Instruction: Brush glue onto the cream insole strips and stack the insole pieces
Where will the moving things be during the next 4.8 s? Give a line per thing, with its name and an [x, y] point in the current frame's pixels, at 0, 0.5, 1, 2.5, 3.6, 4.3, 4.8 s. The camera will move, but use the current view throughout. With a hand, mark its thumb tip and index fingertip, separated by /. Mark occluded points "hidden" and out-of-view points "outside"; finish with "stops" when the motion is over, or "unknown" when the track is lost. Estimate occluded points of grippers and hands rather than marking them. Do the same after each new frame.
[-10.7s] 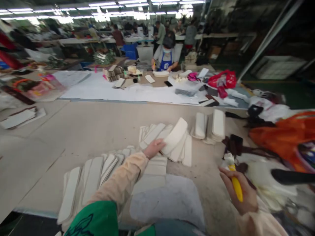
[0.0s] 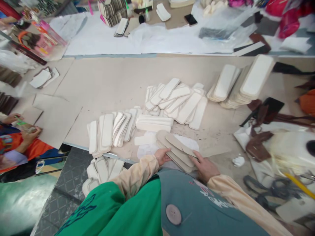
thick stack of beige insole pieces: [179, 151] [183, 152] [187, 150] stops
small bunch of beige insole pieces: [216, 146] [212, 152] [233, 161] [213, 152] [212, 155] [217, 157] [209, 156]
left hand: [172, 148]/[172, 149] [171, 150]/[171, 151] [178, 161]/[177, 160] [204, 150]/[205, 150] [202, 148]/[199, 146] [201, 143]/[203, 145] [206, 147]/[210, 147]
right hand: [202, 167]/[190, 157] [225, 167]/[212, 158] [238, 167]/[235, 164] [215, 159]/[213, 157] unknown

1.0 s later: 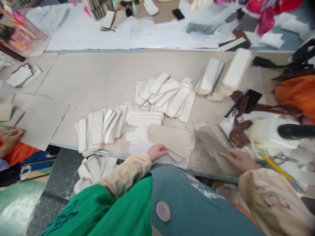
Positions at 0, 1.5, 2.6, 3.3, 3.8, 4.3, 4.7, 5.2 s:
small bunch of beige insole pieces: [215, 147] [197, 141] [196, 143] [200, 144] [192, 143] [199, 143] [200, 144] [196, 146]
left hand: [167, 153]/[167, 152] [191, 141]/[192, 141] [189, 139]/[187, 138] [188, 134]/[190, 136] [192, 138]/[196, 137] unknown
right hand: [220, 153]/[218, 151] [201, 148]/[200, 147] unknown

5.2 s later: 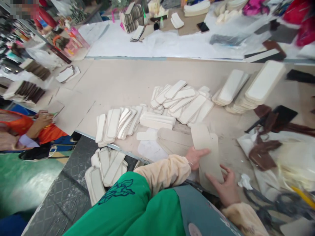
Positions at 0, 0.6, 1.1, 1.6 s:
small bunch of beige insole pieces: [208, 156] [165, 148] [153, 151] [157, 153]
left hand: [211, 151]/[209, 147] [164, 148]/[168, 145] [154, 150]/[153, 145] [160, 151]/[158, 146]
right hand: [208, 173]/[217, 167] [188, 151]/[182, 145] [184, 143]/[185, 133] unknown

